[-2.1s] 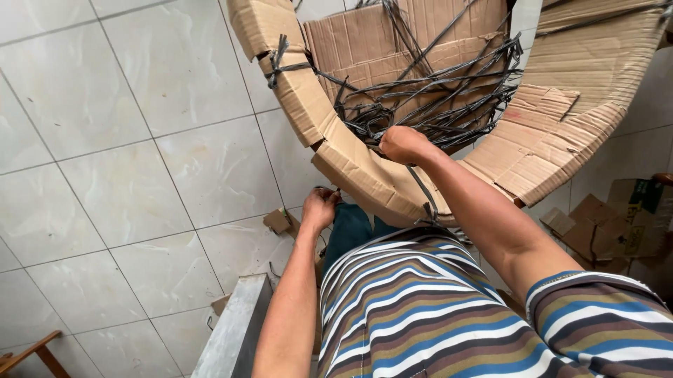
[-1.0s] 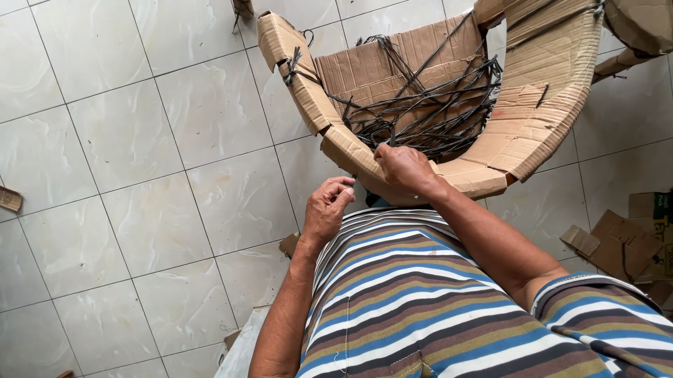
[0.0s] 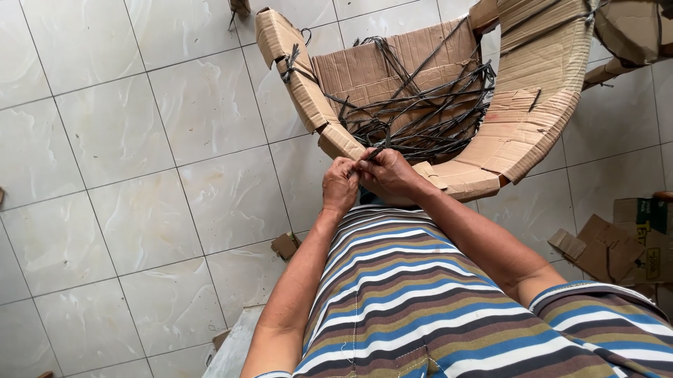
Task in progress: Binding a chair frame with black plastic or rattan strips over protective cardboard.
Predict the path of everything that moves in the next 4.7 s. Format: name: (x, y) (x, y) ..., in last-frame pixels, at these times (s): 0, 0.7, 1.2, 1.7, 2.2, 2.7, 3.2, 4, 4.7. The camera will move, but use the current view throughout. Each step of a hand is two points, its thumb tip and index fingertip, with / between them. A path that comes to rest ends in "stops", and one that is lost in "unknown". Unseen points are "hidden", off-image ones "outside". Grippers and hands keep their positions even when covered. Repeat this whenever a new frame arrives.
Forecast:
left hand: (358, 166)/(363, 166) (363, 167)/(364, 153) (365, 165)/(369, 151) (355, 153)/(360, 167) (350, 158)/(355, 166) (346, 158)/(346, 163) (361, 170)/(359, 180) (366, 150)/(370, 162) (377, 159)/(378, 158)
right hand: (364, 163)/(361, 169) (363, 159)/(359, 154) (362, 164)/(357, 160) (370, 157)/(362, 146) (358, 170)/(361, 169) (364, 166)/(367, 168) (367, 157)/(368, 158) (406, 153)/(409, 156) (377, 139)/(372, 135)

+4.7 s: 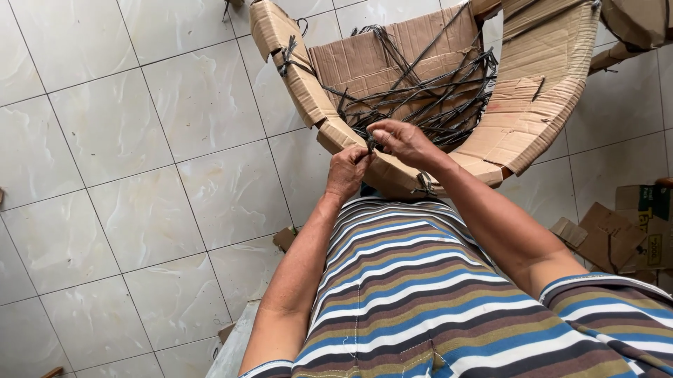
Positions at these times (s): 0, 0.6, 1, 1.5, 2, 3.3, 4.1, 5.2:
black plastic strip: (370, 144) (358, 147) (360, 142) (358, 147) (355, 145) (361, 148) (365, 158) (363, 153)
left hand: (376, 153)/(376, 153) (364, 144)/(361, 143) (365, 157)/(348, 131) (362, 161)/(348, 131) (357, 158)/(340, 132) (363, 161)/(358, 165) (360, 173)/(357, 177) (320, 223)/(319, 221)
right hand: (375, 134)/(370, 130) (370, 149)/(365, 148) (364, 148)/(364, 145) (365, 155)/(362, 150) (362, 155)/(361, 153) (362, 156)/(365, 158) (368, 147)/(373, 149) (393, 189)/(401, 172)

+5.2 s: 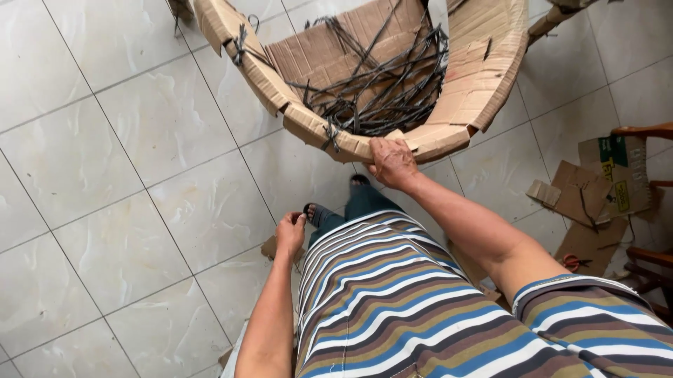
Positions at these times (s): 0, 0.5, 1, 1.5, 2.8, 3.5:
cardboard-wrapped chair: (368, 73) (379, 63) (386, 56) (381, 51) (409, 51) (428, 61)
black plastic strip: hidden hidden hidden (397, 73) (479, 10) (482, 128)
left hand: (302, 215)/(301, 215) (368, 141)/(340, 151) (354, 142)/(347, 154) (355, 144)/(346, 156) (379, 128)/(345, 140) (436, 98)/(449, 101)
right hand: (367, 167)/(372, 148) (369, 172)/(371, 147) (413, 109)/(405, 104) (411, 81)/(406, 77) (510, 7)/(491, 18) (524, 138)/(517, 140)

